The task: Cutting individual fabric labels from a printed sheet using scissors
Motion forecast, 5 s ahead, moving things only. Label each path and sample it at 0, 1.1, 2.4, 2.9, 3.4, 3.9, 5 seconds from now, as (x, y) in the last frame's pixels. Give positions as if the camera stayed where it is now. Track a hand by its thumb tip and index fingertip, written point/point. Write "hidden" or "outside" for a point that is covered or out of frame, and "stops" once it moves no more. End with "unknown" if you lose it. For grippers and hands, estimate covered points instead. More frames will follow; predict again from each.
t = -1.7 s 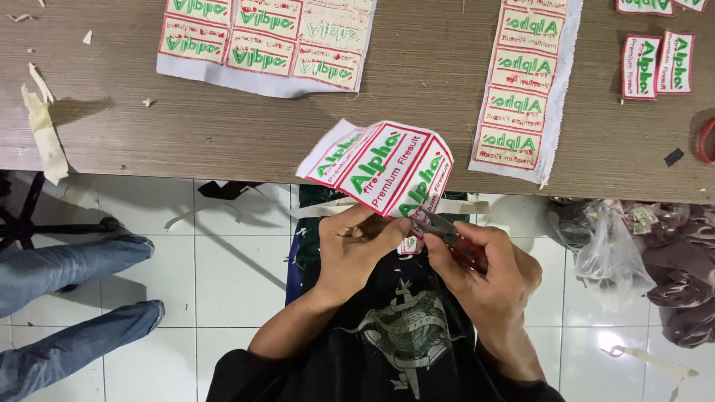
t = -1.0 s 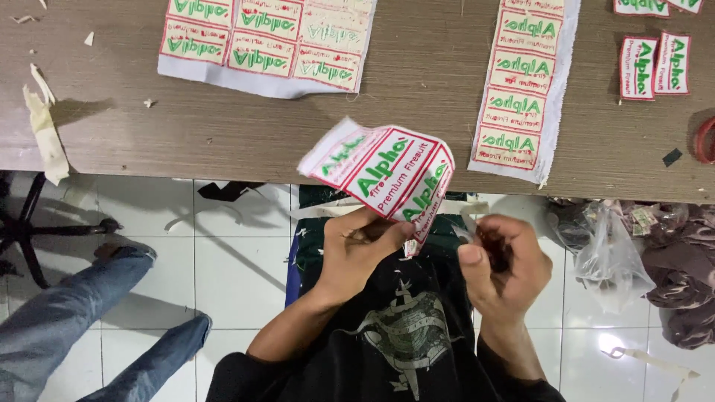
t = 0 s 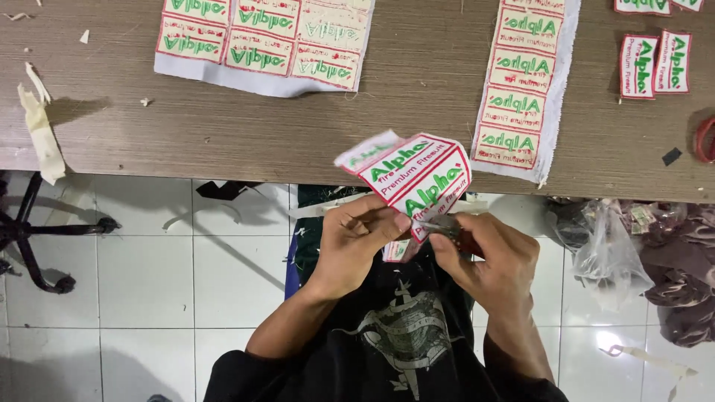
trimmed strip of Alpha labels: (413, 181) (397, 180) (406, 188) (405, 191) (402, 189) (372, 165) (355, 171)
small red-handled thread snips: (449, 231) (455, 225) (448, 239) (441, 238) (438, 237) (469, 216) (676, 233)
left hand: (415, 217)/(412, 196) (406, 212)/(400, 196) (404, 224)/(403, 212) (400, 228)/(397, 204) (399, 228)/(394, 205) (416, 236)/(410, 193) (337, 181)/(331, 162)
right hand: (431, 230)/(452, 225) (439, 226)/(463, 219) (431, 244)/(456, 232) (431, 241)/(447, 235) (424, 241)/(446, 230) (435, 210)/(443, 214) (685, 203)/(666, 219)

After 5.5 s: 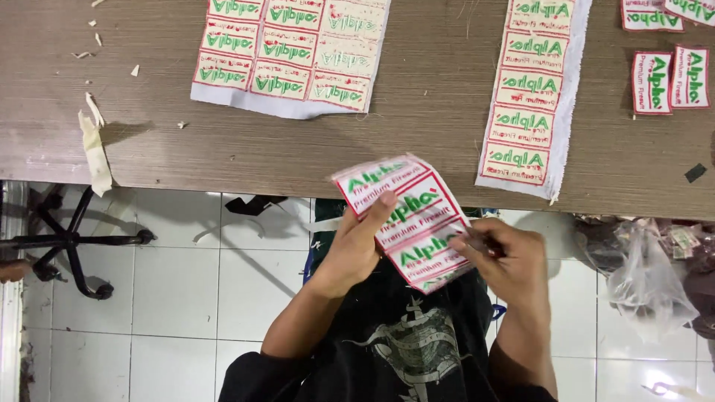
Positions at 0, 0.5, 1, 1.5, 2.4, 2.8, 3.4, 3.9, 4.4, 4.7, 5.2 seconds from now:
trimmed strip of Alpha labels: (407, 221) (388, 193) (393, 198) (390, 199) (377, 201) (378, 191) (393, 185) (408, 166) (405, 163) stops
small red-handled thread snips: (480, 240) (469, 228) (465, 232) (464, 233) (480, 247) (479, 232) (469, 223) (466, 223) (462, 266) (477, 298) (453, 230)
left hand: (391, 194)/(409, 189) (371, 180)/(376, 167) (341, 172)/(356, 159) (335, 164)/(353, 152) (307, 145)/(324, 131) (313, 142)/(312, 127) (391, 248)/(358, 217) (329, 255)/(339, 252) (406, 244)/(408, 244) (403, 237)/(404, 244) (408, 246)/(409, 249)
right hand: (457, 243)/(467, 238) (444, 222)/(453, 229) (444, 230)/(452, 236) (442, 231)/(450, 237) (462, 246)/(462, 259) (459, 229)/(456, 240) (450, 217)/(446, 232) (448, 208)/(444, 224) (436, 268)/(448, 248) (442, 300)/(448, 290) (432, 238)/(434, 223)

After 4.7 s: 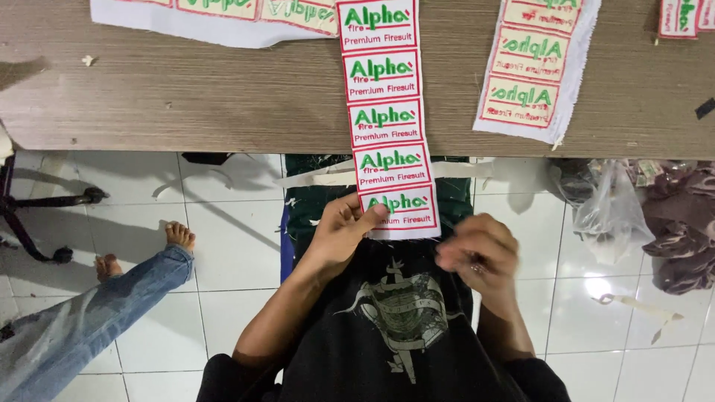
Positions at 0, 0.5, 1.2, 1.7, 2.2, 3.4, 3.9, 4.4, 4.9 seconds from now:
trimmed strip of Alpha labels: (385, 103) (389, 105) (405, 84) outside outside stops
Alpha label strip with wide white margin: (536, 45) (536, 45) (536, 45) (536, 45) (536, 45) (403, 212) (455, 149) (406, 117) (455, 105)
small red-handled thread snips: (474, 261) (447, 186) (497, 116) outside hidden (453, 192) (543, 127) (470, 159) (486, 144)
left hand: (394, 202)/(395, 208) (399, 210)/(399, 211) (374, 221)/(382, 201) (379, 225)/(391, 204) (368, 224)/(373, 199) (398, 251)/(397, 205) (345, 259)/(357, 238) (411, 81)/(406, 15) (453, 77)/(411, 119)
right hand: (437, 266)/(442, 252) (424, 196)/(425, 178) (454, 128)/(447, 81) outside (531, 60)/(547, 17) (420, 192)/(417, 176) (488, 137)/(488, 114) (414, 151)/(433, 149) (512, 100)/(475, 101)

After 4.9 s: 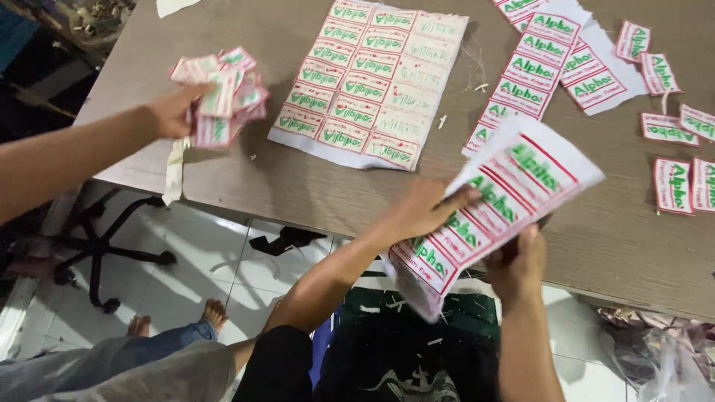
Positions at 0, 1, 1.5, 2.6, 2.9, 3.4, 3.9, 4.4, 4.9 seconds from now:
Alpha label strip with wide white margin: (486, 210) (520, 170) (554, 188) (564, 240) (463, 243) (442, 204) (442, 195) (455, 181) (454, 192)
small red-handled thread snips: (511, 248) (580, 249) hidden hidden (560, 225) (494, 304) (486, 304) (512, 298) (490, 291)
left hand: (485, 194)/(456, 221) (399, 153)/(395, 154) (427, 171)/(405, 183) (432, 301)/(425, 293) (381, 338)/(423, 299) (436, 263)/(429, 266) (444, 264)/(441, 264) (453, 285)/(445, 274) (452, 296)/(448, 270)
right hand: (527, 218)/(503, 218) (614, 211)/(604, 224) (666, 230)/(653, 246) (704, 262)/(714, 264) (535, 210)/(538, 203) (469, 289)/(470, 291) (462, 291)/(462, 296) (498, 279)/(497, 280) (485, 287)/(494, 283)

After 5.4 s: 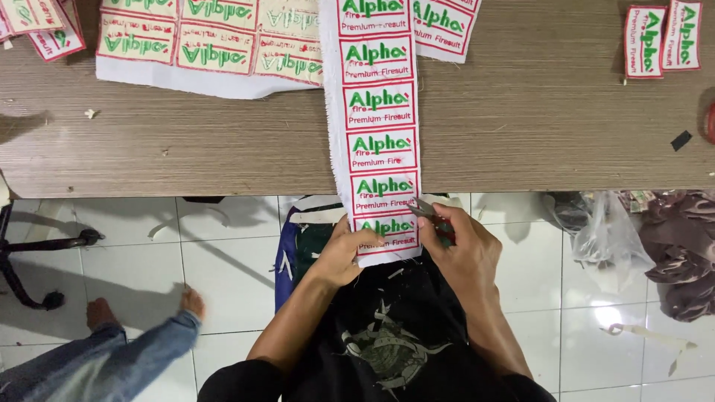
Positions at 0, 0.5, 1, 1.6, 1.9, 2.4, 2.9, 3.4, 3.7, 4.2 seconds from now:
Alpha label strip with wide white margin: (374, 126) (376, 122) (373, 103) (360, 101) (361, 100) stops
small red-handled thread snips: (433, 219) (482, 233) (473, 226) (463, 217) (459, 218) (444, 217) (449, 211) (444, 207) (439, 208) (436, 214)
left hand: (389, 243)/(387, 211) (392, 233)/(389, 206) (391, 223)/(381, 207) (364, 180)/(365, 201) (381, 219)/(374, 207) (383, 212)/(372, 204) (388, 220)/(379, 211) stops
right hand: (424, 216)/(435, 208) (466, 221)/(476, 215) (573, 268)/(556, 273) (439, 206)/(428, 216) (440, 210)/(425, 223) (422, 211)/(416, 225) (443, 204)/(423, 212) (441, 202)/(413, 208) (436, 200)/(410, 211) (415, 202)/(405, 213)

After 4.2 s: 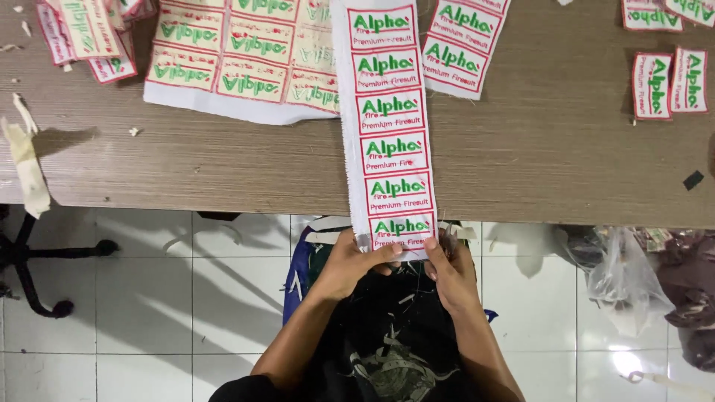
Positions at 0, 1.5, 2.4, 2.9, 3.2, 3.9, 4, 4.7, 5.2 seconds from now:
left hand: (404, 248)/(395, 242) (393, 243)/(394, 237) (396, 245)/(395, 236) (393, 246)/(392, 226) (346, 224)/(376, 217) (309, 237)/(368, 218) (308, 235)/(367, 214) (383, 240)/(376, 224) (385, 237)/(383, 221)
right hand: (429, 229)/(418, 240) (415, 233)/(407, 228) (418, 231)/(413, 233) (423, 232)/(418, 231) (420, 234)/(414, 233) (416, 234)/(411, 232) (415, 233)/(411, 232) (413, 232)/(410, 229) (407, 236)/(411, 240)

